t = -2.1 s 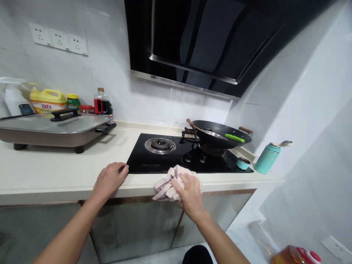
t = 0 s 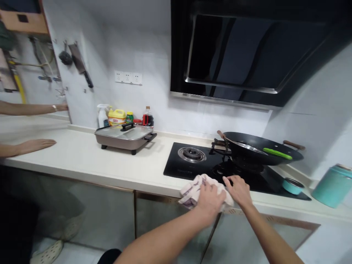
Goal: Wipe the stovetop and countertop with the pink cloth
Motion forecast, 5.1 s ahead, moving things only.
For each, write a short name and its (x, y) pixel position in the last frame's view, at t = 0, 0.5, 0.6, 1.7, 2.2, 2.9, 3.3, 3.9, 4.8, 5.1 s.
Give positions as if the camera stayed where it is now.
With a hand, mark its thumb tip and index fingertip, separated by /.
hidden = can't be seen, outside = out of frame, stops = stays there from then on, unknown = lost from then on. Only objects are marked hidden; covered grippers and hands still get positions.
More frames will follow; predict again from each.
pink cloth: (202, 192) (189, 192) (184, 191) (159, 190) (212, 199) (126, 182) (110, 179) (178, 190) (183, 191) (149, 185)
left hand: (221, 200)/(222, 192) (201, 198)/(207, 190) (196, 198)/(202, 189) (162, 200)/(165, 183) (220, 200)/(222, 194) (126, 189)/(132, 178) (110, 187)/(115, 173) (183, 200)/(186, 187) (184, 199)/(190, 188) (146, 192)/(154, 181)

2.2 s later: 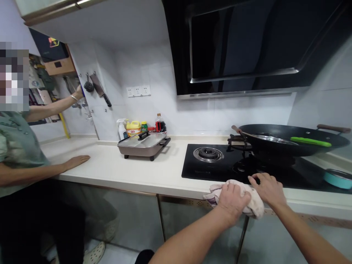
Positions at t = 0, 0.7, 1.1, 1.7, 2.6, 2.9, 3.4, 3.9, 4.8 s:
pink cloth: (237, 198) (149, 186) (135, 184) (198, 190) (204, 192) (170, 188) (165, 186) (211, 178) (224, 165)
left hand: (245, 199)/(247, 193) (150, 192)/(154, 182) (136, 191)/(139, 178) (205, 200)/(206, 187) (206, 199)/(210, 188) (168, 194)/(174, 183) (167, 194)/(172, 182) (211, 176)/(207, 162) (236, 169)/(234, 163)

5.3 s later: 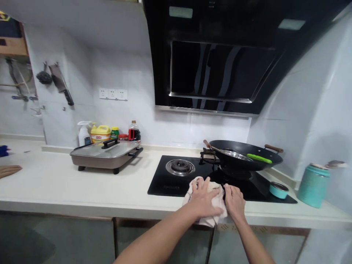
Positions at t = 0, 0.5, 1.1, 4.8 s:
pink cloth: (206, 200) (197, 198) (122, 193) (65, 199)
left hand: (225, 213)/(222, 190) (209, 205)/(208, 192) (132, 188)/(130, 181) (76, 192)/(72, 189)
right hand: (227, 185)/(224, 186) (225, 187)/(224, 187) (220, 193)/(221, 192) unknown

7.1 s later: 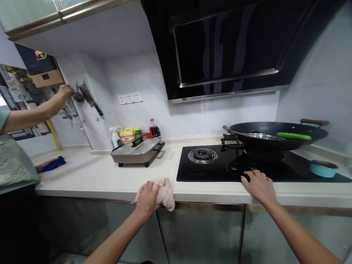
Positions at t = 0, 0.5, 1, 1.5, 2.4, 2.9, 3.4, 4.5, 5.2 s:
pink cloth: (159, 194) (217, 194) (214, 195) (198, 192) (273, 182) (268, 171) hidden (246, 164) (224, 178)
left hand: (156, 202)/(159, 187) (217, 203)/(218, 185) (192, 187)/(195, 177) (173, 177)/(172, 176) (173, 177)/(173, 178) stops
right hand: (244, 176)/(244, 173) (243, 174)/(242, 171) (211, 202)/(210, 184) (196, 207)/(190, 186) (272, 171)/(271, 167) (265, 164)/(265, 161) unknown

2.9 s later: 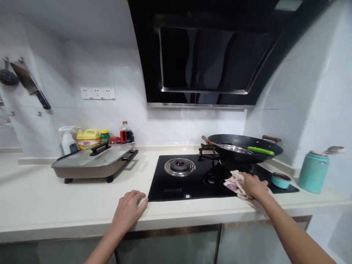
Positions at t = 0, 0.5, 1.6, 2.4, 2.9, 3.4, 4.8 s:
pink cloth: (242, 186) hidden (224, 180) (203, 196) (201, 172) (213, 171) (252, 193)

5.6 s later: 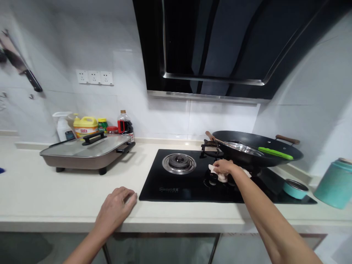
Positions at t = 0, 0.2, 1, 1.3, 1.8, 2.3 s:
pink cloth: (224, 172) (225, 173) (225, 183) (232, 194) (226, 191) (160, 203)
right hand: (214, 170)/(213, 169) (215, 171)/(214, 171) (228, 198)/(223, 193) (244, 216)/(248, 222) (227, 198)/(230, 186) (155, 206)/(156, 192)

